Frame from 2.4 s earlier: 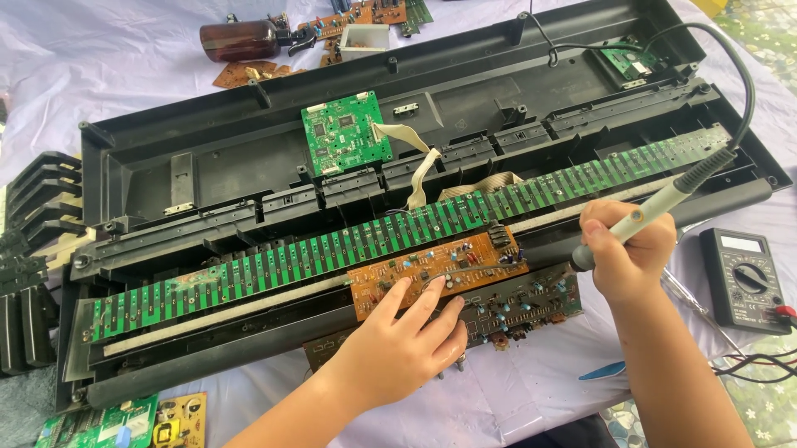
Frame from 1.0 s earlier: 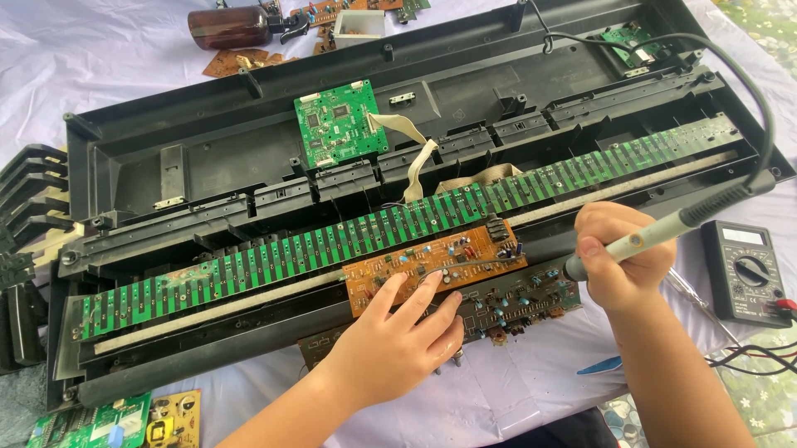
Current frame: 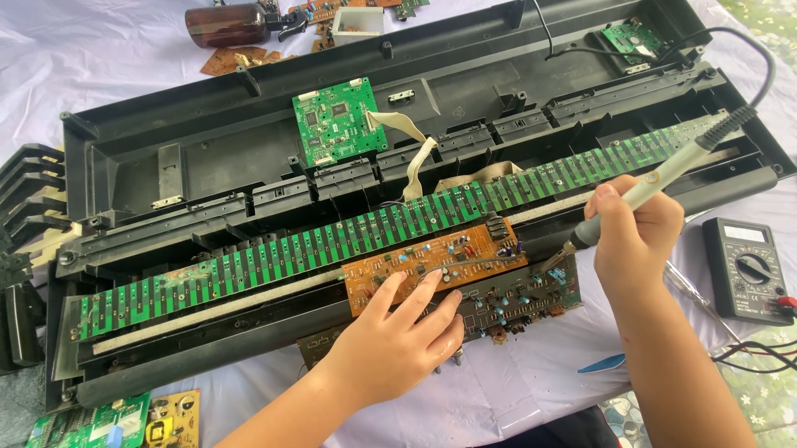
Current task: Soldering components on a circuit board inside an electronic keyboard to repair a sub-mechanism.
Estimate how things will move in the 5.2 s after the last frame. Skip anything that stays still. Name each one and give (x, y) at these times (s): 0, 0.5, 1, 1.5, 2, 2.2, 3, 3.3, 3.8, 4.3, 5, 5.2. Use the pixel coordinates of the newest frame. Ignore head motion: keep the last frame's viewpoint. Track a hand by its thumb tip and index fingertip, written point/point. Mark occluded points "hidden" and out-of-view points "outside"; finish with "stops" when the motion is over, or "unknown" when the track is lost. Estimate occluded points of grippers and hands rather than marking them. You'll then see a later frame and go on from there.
soldering iron with white and gray handle: (648, 187) (619, 121) (547, 142) (548, 142) (553, 132) (548, 137) (543, 143) (536, 148) (555, 145) (548, 147) (549, 147) (541, 152)
right hand: (605, 196)/(593, 220) (578, 148)/(583, 179) (518, 176)/(541, 199) (518, 178)/(543, 199) (527, 170)/(539, 193) (523, 171)/(538, 194) (519, 178)/(537, 204) (515, 182)/(531, 206) (527, 182)/(552, 198) (524, 184)/(545, 202) (521, 186)/(545, 202) (517, 187)/(543, 204)

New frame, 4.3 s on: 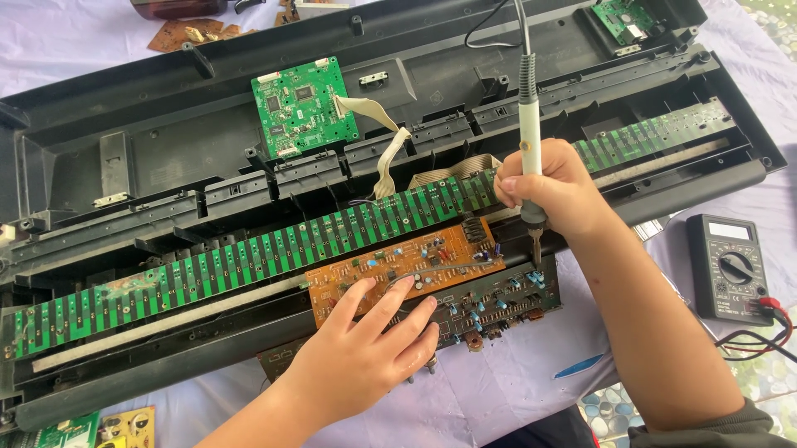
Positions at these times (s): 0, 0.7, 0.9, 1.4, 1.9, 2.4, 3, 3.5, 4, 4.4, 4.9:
soldering iron with white and gray handle: (532, 144) (532, 144) (523, 151) (519, 152) (526, 210) (493, 239) (493, 241) (490, 246) (526, 242) (518, 236) (527, 230)
right hand: (504, 185)/(527, 204) (502, 188)/(527, 204) (497, 188)/(525, 207) (497, 188)/(518, 208) (488, 248)/(511, 265) (461, 263)/(491, 275) (460, 268)/(494, 277) (464, 270)/(500, 276) (478, 272)/(527, 271) (482, 264)/(531, 266) (487, 259)/(534, 263)

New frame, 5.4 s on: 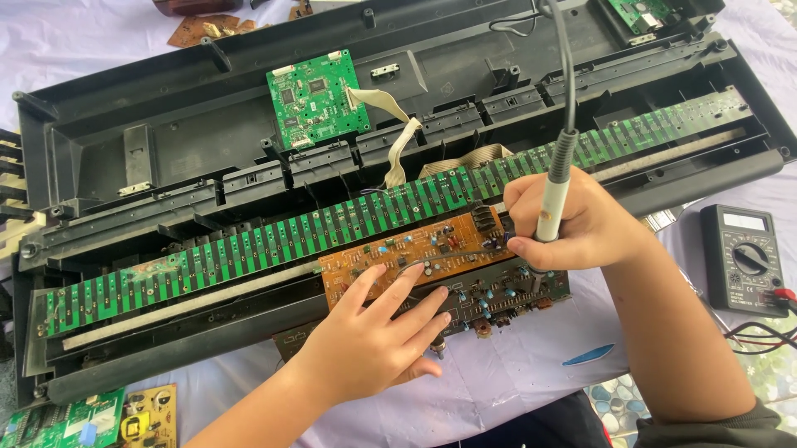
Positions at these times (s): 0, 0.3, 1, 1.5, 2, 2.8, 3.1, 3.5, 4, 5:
soldering iron with white and gray handle: (550, 212) (528, 238) (538, 249) (545, 231) (538, 234) (535, 238) (540, 237) (537, 248) (539, 248) (556, 233)
left hand: (445, 367)/(442, 318) (429, 345)/(443, 319) stops
right hand: (505, 243)/(553, 245) (485, 263)/(533, 264) (484, 275)/(529, 275) (484, 260)/(521, 268) (477, 263)/(518, 272) (475, 264)/(517, 273) (477, 264)/(520, 271) (473, 272)/(512, 279) (477, 265)/(519, 276) (488, 244)/(507, 267)

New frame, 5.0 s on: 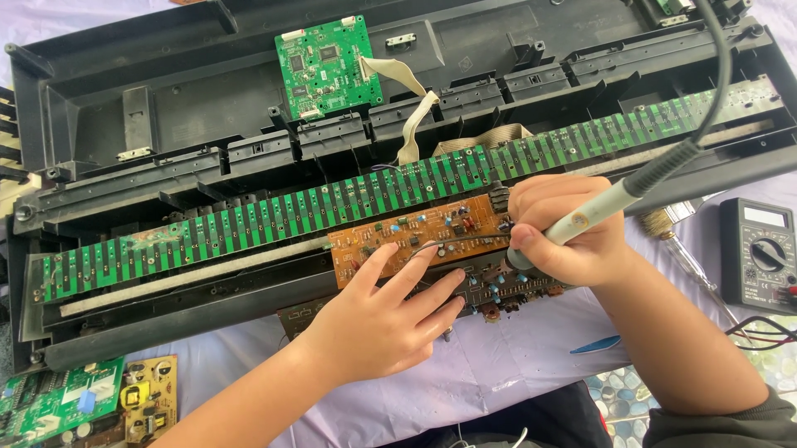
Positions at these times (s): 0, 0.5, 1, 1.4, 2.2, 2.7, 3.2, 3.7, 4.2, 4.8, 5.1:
soldering iron with white and gray handle: (585, 217) (585, 209) (585, 203) (591, 199) (577, 193) (584, 179) (576, 174) (587, 175) stops
right hand: (512, 225)/(528, 250) (512, 215)/(520, 243) (512, 212)/(518, 239) (521, 207)/(521, 233) (515, 204)/(513, 231) (534, 185)/(522, 222) (534, 173)/(531, 204) (555, 178)/(565, 188) (547, 179)/(560, 190) stops

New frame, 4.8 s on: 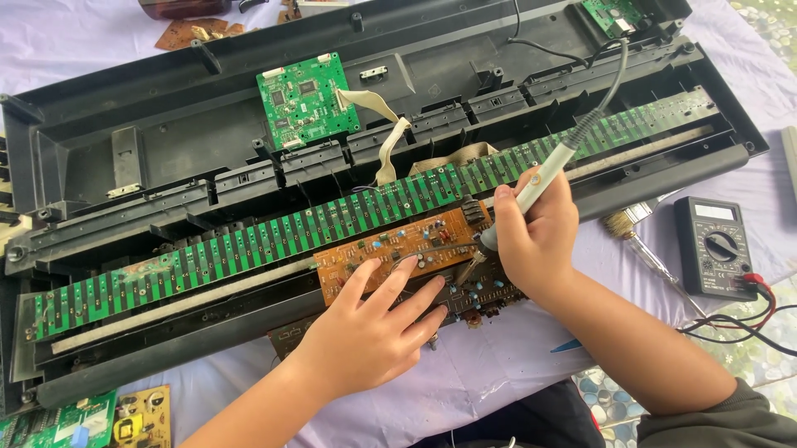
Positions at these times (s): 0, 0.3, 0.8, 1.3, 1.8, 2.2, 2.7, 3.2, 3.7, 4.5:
soldering iron with white and gray handle: (538, 183) (542, 180) (563, 172) (558, 173) (556, 170) (558, 171) (546, 180) (550, 198) (549, 196) (556, 183)
right hand: (508, 189)/(520, 201) (510, 188)/(521, 201) (525, 178)/(534, 179) (521, 179)/(527, 176) (521, 178)/(527, 176) (520, 180)/(527, 179) (508, 192)/(515, 193) (511, 204)/(520, 200) (511, 205)/(517, 201) (519, 194)/(526, 189)

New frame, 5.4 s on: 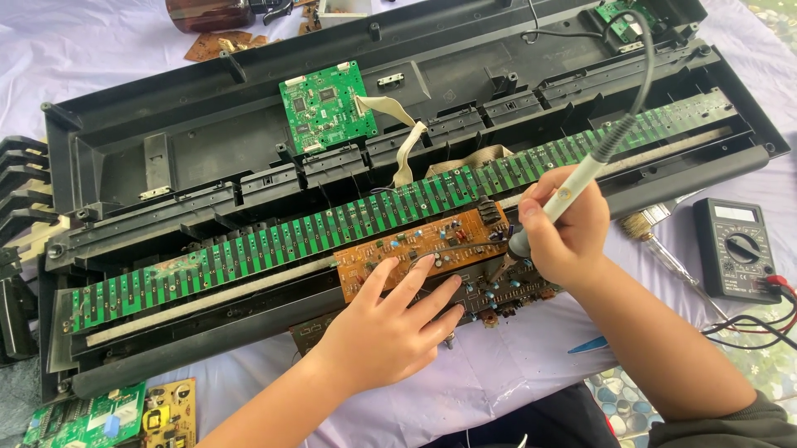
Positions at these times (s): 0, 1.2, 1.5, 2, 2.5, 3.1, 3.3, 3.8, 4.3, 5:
soldering iron with white and gray handle: (568, 193) (612, 160) (504, 202) (437, 221) (446, 229) (448, 226) (447, 231) (453, 244) (437, 273) (433, 267)
left hand: (441, 338)/(456, 312) (399, 333)/(415, 301) (348, 282)/(366, 260) (337, 280)/(356, 253) (333, 281)/(360, 251) stops
right hand: (534, 201)/(538, 196) (575, 162)/(581, 165) (461, 218)/(468, 204) (401, 241)/(410, 224) (410, 249)/(420, 229) (415, 245)/(423, 231) (415, 251)/(424, 232) (422, 266)/(431, 248) (400, 296)/(411, 279) (400, 293)/(414, 285)

